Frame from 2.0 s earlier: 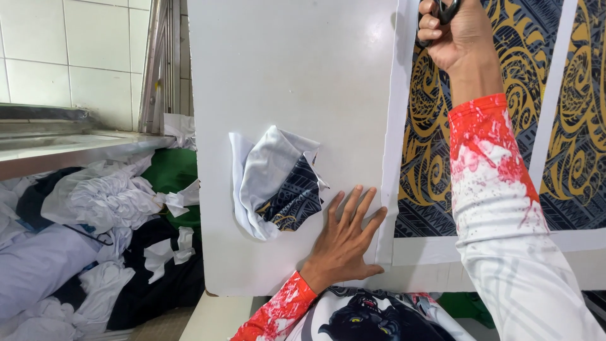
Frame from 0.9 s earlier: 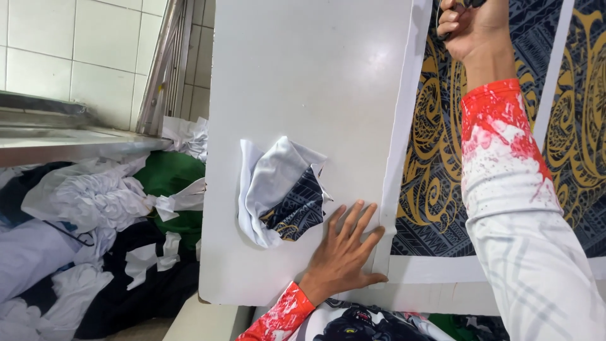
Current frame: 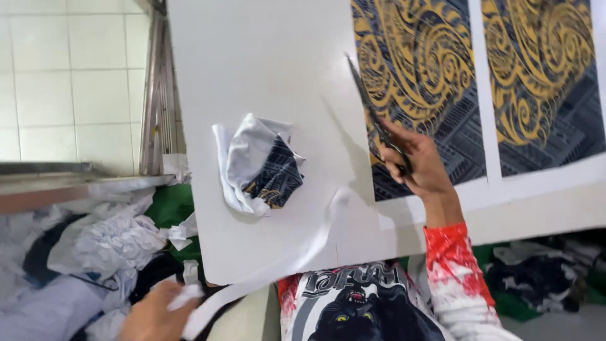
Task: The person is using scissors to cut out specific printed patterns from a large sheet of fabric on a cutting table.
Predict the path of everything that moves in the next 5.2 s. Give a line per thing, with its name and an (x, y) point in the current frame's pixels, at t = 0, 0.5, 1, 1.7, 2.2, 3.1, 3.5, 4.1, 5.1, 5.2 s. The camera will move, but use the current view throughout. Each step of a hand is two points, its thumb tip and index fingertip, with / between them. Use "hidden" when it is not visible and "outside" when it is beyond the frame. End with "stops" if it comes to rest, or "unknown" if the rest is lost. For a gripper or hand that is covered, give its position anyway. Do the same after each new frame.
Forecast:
black scissors: (377, 123) (517, 221) (511, 276) (501, 245) (505, 250) (507, 240) (504, 228) (501, 215) (499, 176) (496, 173)
left hand: (196, 302)/(182, 288) (401, 195)/(406, 180) (476, 199)/(480, 195) (488, 203)/(489, 199) (488, 203)/(488, 198) (488, 203)/(485, 198) (490, 202)/(486, 198) (487, 201)/(485, 196) stops
right hand: (380, 151)/(381, 119) (506, 236)/(518, 219) (523, 310)/(511, 282) (508, 277)/(506, 250) (519, 287)/(513, 259) (508, 272)/(513, 245) (503, 259)/(510, 234) (502, 248)/(511, 221) (495, 206)/(504, 179) (492, 204)/(501, 177)

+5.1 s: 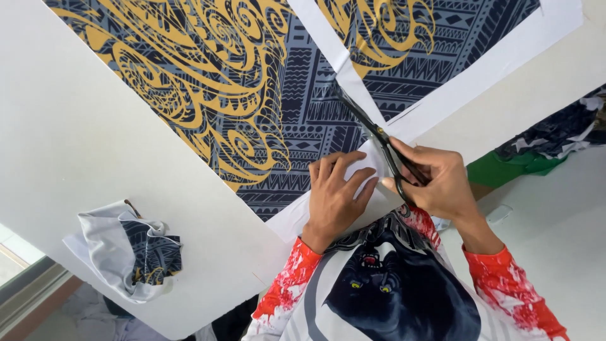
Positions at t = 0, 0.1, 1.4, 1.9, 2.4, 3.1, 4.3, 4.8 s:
black scissors: (383, 137) (376, 137) (367, 118) (370, 123) (360, 105) (362, 105) (334, 74) (324, 61)
left hand: (375, 176)/(372, 174) (373, 176)/(369, 174) (380, 186)/(377, 178) (384, 192)/(381, 177) (393, 190)/(383, 164) (399, 195)/(389, 166) (394, 188)/(392, 164) (393, 191)/(392, 162)
right hand: (385, 181)/(389, 140) (381, 181)/(383, 140) (368, 163)/(373, 120) (371, 165)/(375, 121) (375, 148)/(371, 114) (377, 148)/(372, 114) (350, 118)/(347, 85) (340, 102)/(336, 70)

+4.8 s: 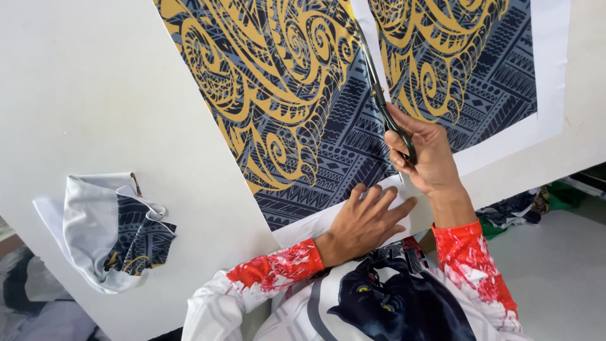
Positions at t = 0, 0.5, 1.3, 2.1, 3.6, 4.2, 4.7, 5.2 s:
black scissors: (380, 98) (373, 81) (364, 39) outside outside outside outside outside
left hand: (405, 227)/(412, 200) (401, 228)/(410, 200) (399, 228)/(407, 200) (399, 230)/(408, 200) (397, 231)/(407, 200) stops
right hand: (385, 137)/(386, 108) (382, 115)/(380, 91) (375, 69)/(371, 50) (371, 15)/(368, 20) outside outside outside outside

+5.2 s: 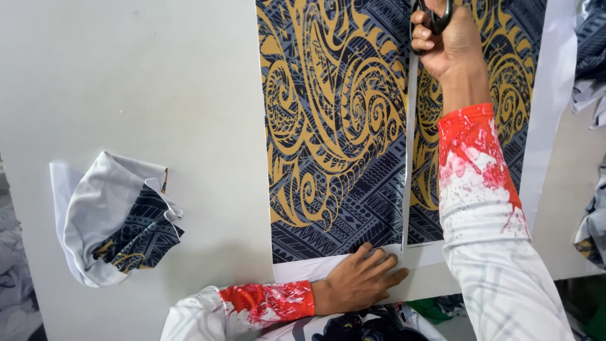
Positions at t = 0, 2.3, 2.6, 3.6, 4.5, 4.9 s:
black scissors: (431, 13) hidden (346, 229) (308, 254) (293, 238) (289, 233)
navy and gold printed fabric panel: (336, 114) (207, 215) stops
left hand: (388, 297)/(406, 268) (233, 210)/(202, 190) (230, 214)/(198, 198) (250, 227)/(193, 201) stops

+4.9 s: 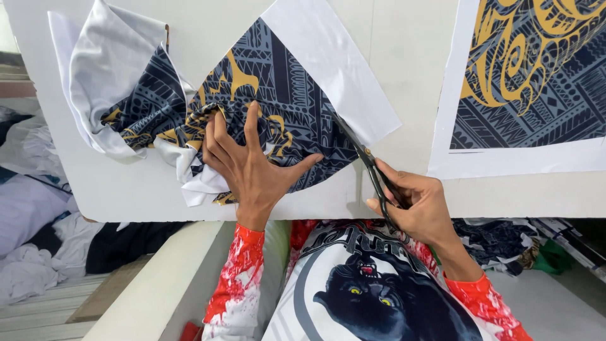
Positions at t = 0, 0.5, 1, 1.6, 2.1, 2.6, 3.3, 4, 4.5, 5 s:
black scissors: (369, 161) (360, 149) (356, 139) (347, 129) (351, 123) (340, 109) (316, 89) (308, 83) (310, 84) (306, 73)
navy and gold printed fabric panel: (265, 123) (265, 119) (265, 116) (260, 120) (262, 118) (260, 117) (257, 118) stops
right hand: (368, 202)/(378, 159) (361, 188)/(366, 146) (360, 183)/(364, 139) (353, 170)/(357, 125) (357, 164)/(359, 123) (347, 151)/(349, 109) (321, 135)/(325, 88) (316, 127)/(318, 84) (318, 127)/(319, 84) (325, 115)/(315, 74)

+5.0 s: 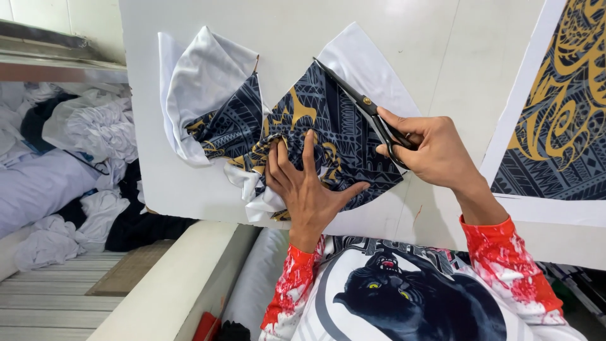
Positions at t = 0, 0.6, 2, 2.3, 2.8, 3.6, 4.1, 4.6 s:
black scissors: (370, 109) (402, 137) outside outside outside (205, 289) (511, 232) outside
navy and gold printed fabric panel: (317, 140) (240, 98) hidden hidden hidden hidden hidden hidden
navy and gold printed fabric panel: (568, 95) (568, 95) (568, 95) (568, 95) (568, 95) (568, 95) (568, 95) outside
crumpled white and navy fabric piece: (212, 99) (183, 54) hidden hidden hidden hidden hidden hidden
wide white fabric offcut: (374, 74) (374, 74) (374, 74) (374, 74) (374, 74) (279, 214) hidden hidden
left hand: (370, 181)/(311, 133) (263, 118)/(186, 67) outside (474, 326)/(475, 312) outside (260, 297)/(264, 295) (311, 301)/(323, 318) outside
right hand: (382, 149)/(378, 111) (396, 175)/(409, 143) outside outside (591, 303)/outside (234, 326)/(213, 282) (461, 254)/(540, 246) outside

